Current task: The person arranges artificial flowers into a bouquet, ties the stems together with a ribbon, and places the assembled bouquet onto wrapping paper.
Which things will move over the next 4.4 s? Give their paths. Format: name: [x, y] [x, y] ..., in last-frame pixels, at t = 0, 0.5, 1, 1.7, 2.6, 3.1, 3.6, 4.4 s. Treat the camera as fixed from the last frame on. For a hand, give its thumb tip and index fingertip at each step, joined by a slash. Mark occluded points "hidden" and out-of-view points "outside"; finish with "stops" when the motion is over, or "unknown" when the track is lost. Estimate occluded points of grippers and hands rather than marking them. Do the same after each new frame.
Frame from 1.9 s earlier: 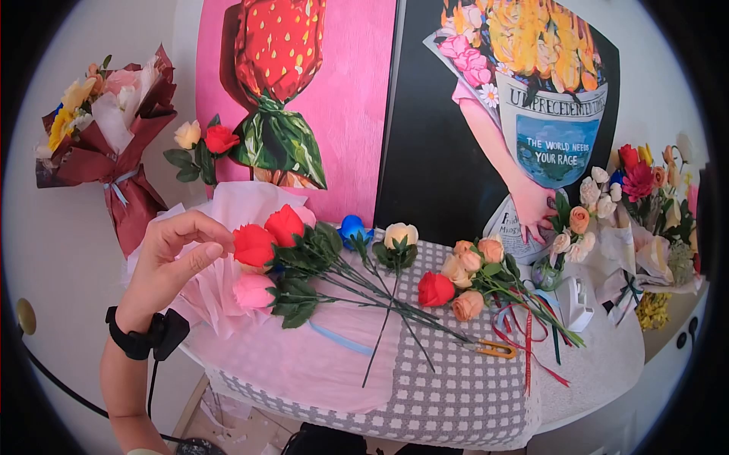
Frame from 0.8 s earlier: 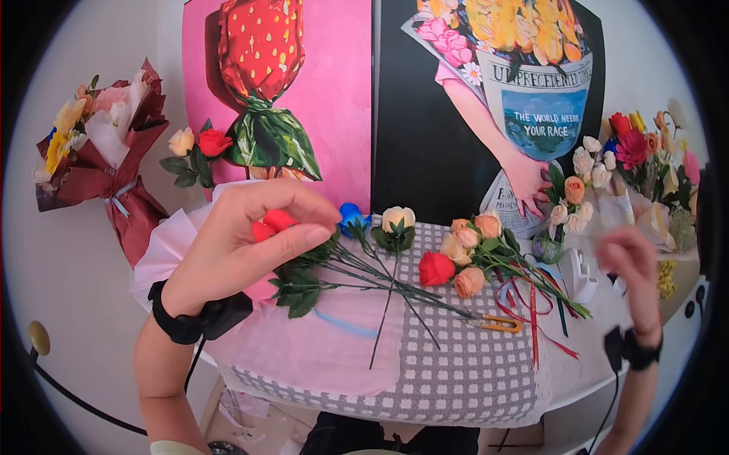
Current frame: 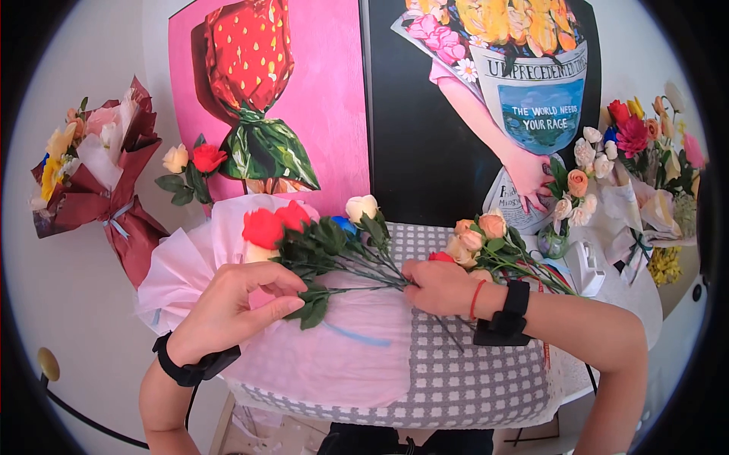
red rose with bare stem: [263, 229] [316, 130] [332, 212] stops
red rose with leafy stem: [294, 217] [343, 140] [356, 211] stops
cream rose with leafy stem: [362, 209] [386, 151] [409, 216] [435, 225] stops
pale yellow rose with leafy stem: [260, 251] [294, 168] [319, 244] [313, 245] stops
pink rose with bare stem: hidden hidden hidden hidden [492, 146] [450, 129] [425, 146] [309, 136]
blue rose: [343, 226] [293, 240] [391, 228] hidden [395, 229] stops
bunch of peach roses: [492, 247] [492, 247] [492, 247] [489, 252] [537, 147] [501, 127] [477, 139] [413, 124]
left hand: [299, 306]/[300, 293] [324, 341]/[327, 305] [345, 341]/[350, 293] [406, 302]/[431, 274] [431, 295]/[441, 270] [474, 262]/[487, 255] [509, 243]/[502, 213] [443, 179]/[449, 184]
right hand: [407, 291]/[413, 283] [435, 256]/[431, 253] [464, 299]/[462, 283] [546, 286]/[547, 278] [586, 216]/[576, 223] [562, 205]/[554, 209] [537, 212]/[531, 217] [477, 200]/[470, 202]

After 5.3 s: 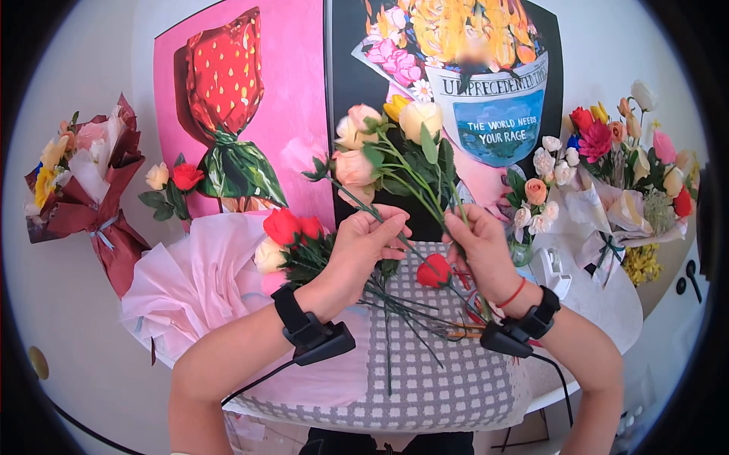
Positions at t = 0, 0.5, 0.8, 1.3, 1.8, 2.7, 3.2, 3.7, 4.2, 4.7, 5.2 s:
red rose with bare stem: [281, 226] [281, 226] [281, 226] [281, 226] [281, 226] [272, 234] [275, 225] [277, 219] [278, 186] [319, 205] [332, 171]
red rose with leafy stem: [310, 227] [310, 227] [310, 227] [310, 227] [310, 227] [351, 211] [346, 229] stops
cream rose with leafy stem: [387, 238] [387, 238] [387, 238] [387, 238] [387, 238] [389, 228] [450, 233] [451, 254] [416, 234] stops
pale yellow rose with leafy stem: [270, 255] [270, 255] [270, 255] [270, 255] [270, 255] [313, 194] [317, 226] hidden hidden hidden hidden
pink rose with leafy stem: [275, 282] [275, 282] [275, 282] [275, 282] [275, 282] [297, 237] [247, 237] [292, 229] [295, 209] [337, 250] [337, 250]
pink rose with leafy stem: hidden hidden hidden [317, 233] [317, 233] [296, 228] [284, 225] [290, 230] [296, 236] stops
pink rose with bare stem: [305, 157] [405, 201] [410, 248] [395, 261] stops
blue rose: [351, 242] [351, 242] [351, 242] [351, 242] [351, 242] [367, 246] [388, 236] stops
bunch of peach roses: [402, 156] [462, 195] [461, 243] [475, 225] [482, 251] stops
left hand: [400, 215]/[406, 219] [451, 267]/[434, 293] [449, 295]/[419, 318] [395, 317]/[384, 309] [351, 322]/[348, 316] [350, 269]/[355, 275] [289, 261]/[288, 267] [308, 271]/[302, 266] [291, 251]/[291, 246] [318, 262]/[318, 263] [326, 230]/[328, 239]
right hand: [449, 217]/[447, 220] [499, 243]/[502, 242] [499, 276]/[503, 265] [513, 265]/[514, 244] [398, 311]/[402, 281] [390, 307]/[388, 286] [428, 294]/[420, 286] [396, 326]/[386, 312] [451, 295]/[442, 290] [459, 308]/[460, 294] [466, 305]/[473, 312]

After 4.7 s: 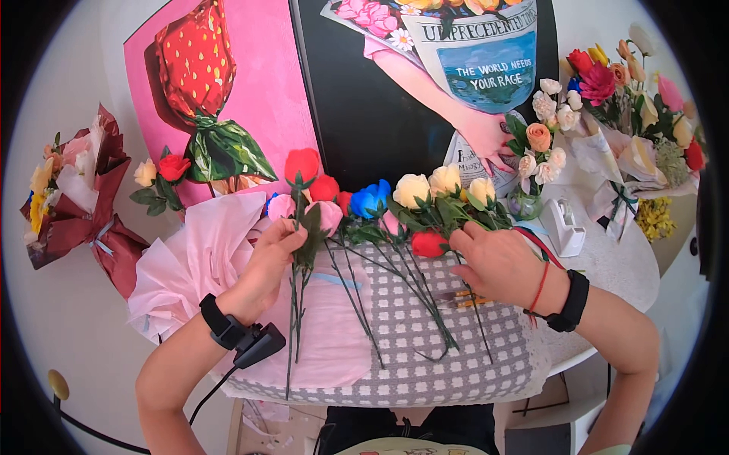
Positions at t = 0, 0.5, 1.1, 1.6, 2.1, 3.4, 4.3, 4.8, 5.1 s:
red rose with bare stem: [301, 171] [306, 132] [322, 46] [321, 50] [299, 53] [299, 46] [308, 42] [322, 38] [311, 38]
cream rose with leafy stem: [411, 191] [404, 193] [389, 41] [367, 43] [365, 53] [371, 53] [378, 56] [419, 51] [408, 45]
left hand: [307, 232]/[307, 233] [306, 196]/[311, 205] [341, 125]/[358, 136] [352, 125]/[365, 115] [362, 120]/[361, 125] [403, 130]/[396, 142] [400, 128]/[394, 138] [396, 125]/[395, 137] [397, 110]/[397, 131]
right hand: [465, 269]/[465, 254] [472, 265]/[481, 273] [402, 197]/[395, 215] [390, 197]/[392, 213] [398, 204]/[396, 217] [424, 195]/[424, 187] [425, 151]/[416, 159] [438, 149]/[434, 146] [421, 159]/[423, 149]

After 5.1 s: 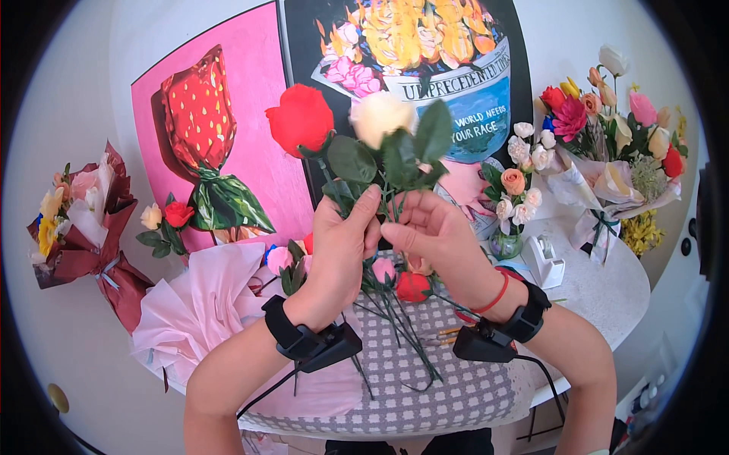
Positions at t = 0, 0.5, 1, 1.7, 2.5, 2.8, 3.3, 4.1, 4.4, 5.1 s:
red rose with bare stem: [301, 122] [289, 128] [277, 134] [273, 137] [278, 133] [274, 135] [276, 134] [243, 175] [227, 194] [220, 216]
cream rose with leafy stem: [383, 119] [364, 106] [360, 108] [373, 106] [379, 105] [371, 105] [376, 100] [359, 149] [352, 214] [333, 247]
left hand: [372, 183]/[373, 200] [370, 180]/[373, 191] [383, 198]/[381, 198] [378, 197]/[377, 191] [382, 199]/[380, 197] [380, 198]/[378, 195] [370, 188]/[371, 186] [271, 197]/[308, 205] [241, 216]/[273, 229] [236, 233]/[269, 248]
right hand: [392, 224]/[396, 213] [409, 205]/[405, 198] [400, 211]/[395, 205] [383, 225]/[369, 228] [399, 191]/[393, 187] [394, 202]/[390, 201] [383, 229]/[380, 230] [371, 247]/[374, 253] [366, 286]/[376, 293] [310, 318]/[330, 320]

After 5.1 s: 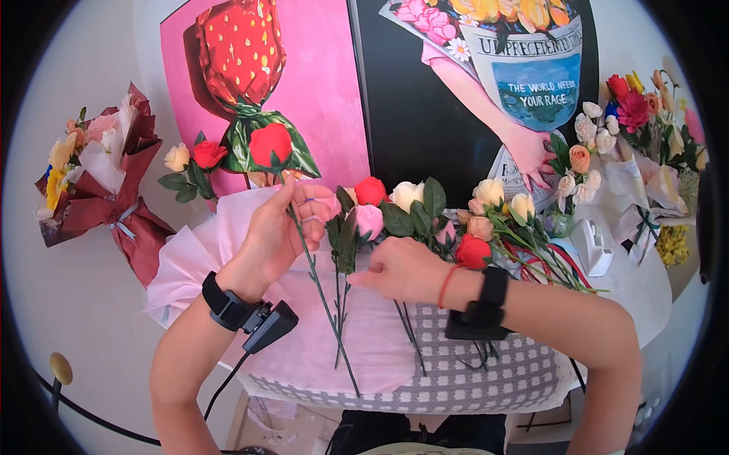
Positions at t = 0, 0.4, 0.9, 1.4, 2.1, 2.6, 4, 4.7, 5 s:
red rose with bare stem: [271, 148] [256, 155] [299, 211] [302, 227] stops
pink rose with leafy stem: [368, 222] [338, 200] [382, 154] [398, 160] [387, 152] [375, 139] [385, 144] [401, 134] [389, 139]
left hand: [287, 171]/[326, 192] [277, 179]/[315, 196] [322, 211]/[319, 207] [394, 196]/[405, 191] [394, 193]/[410, 197] [399, 181]/[404, 187] [414, 187]/[410, 190] [410, 191]/[408, 192] [413, 193]/[408, 195]
right hand: [364, 278]/[385, 281] [366, 246]/[374, 259] [425, 228]/[419, 231] [423, 258]/[419, 247] [427, 249]/[422, 243] [426, 223]/[427, 232] [425, 221]/[422, 221] stops

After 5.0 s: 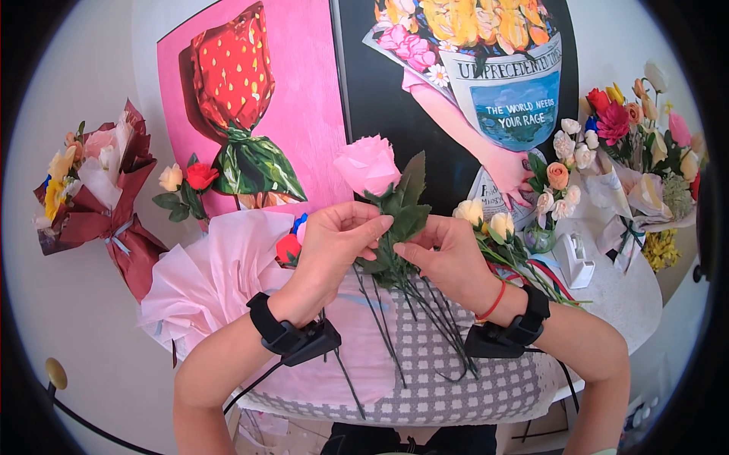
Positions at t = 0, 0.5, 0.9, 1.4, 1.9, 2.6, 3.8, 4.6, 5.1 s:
pale yellow rose with leafy stem: hidden hidden hidden hidden hidden [330, 220] [299, 150] [358, 128] [316, 129]
pink rose with leafy stem: [368, 166] [361, 168] [366, 169] [358, 163] [367, 148] [370, 229] [427, 219] stops
left hand: [387, 218]/[384, 219] [386, 218]/[384, 220] [384, 218]/[386, 217] [380, 212]/[380, 214] [360, 204]/[361, 205] [327, 268]/[327, 273] [316, 242]/[325, 250] [361, 234]/[376, 228] [356, 230]/[363, 217]
right hand: [398, 246]/[396, 242] [398, 242]/[403, 244] [399, 239]/[401, 249] [407, 251]/[406, 250] [412, 251]/[414, 252] [422, 296]/[424, 298] [455, 282]/[456, 279] [382, 305]/[382, 319] [404, 305]/[406, 321]

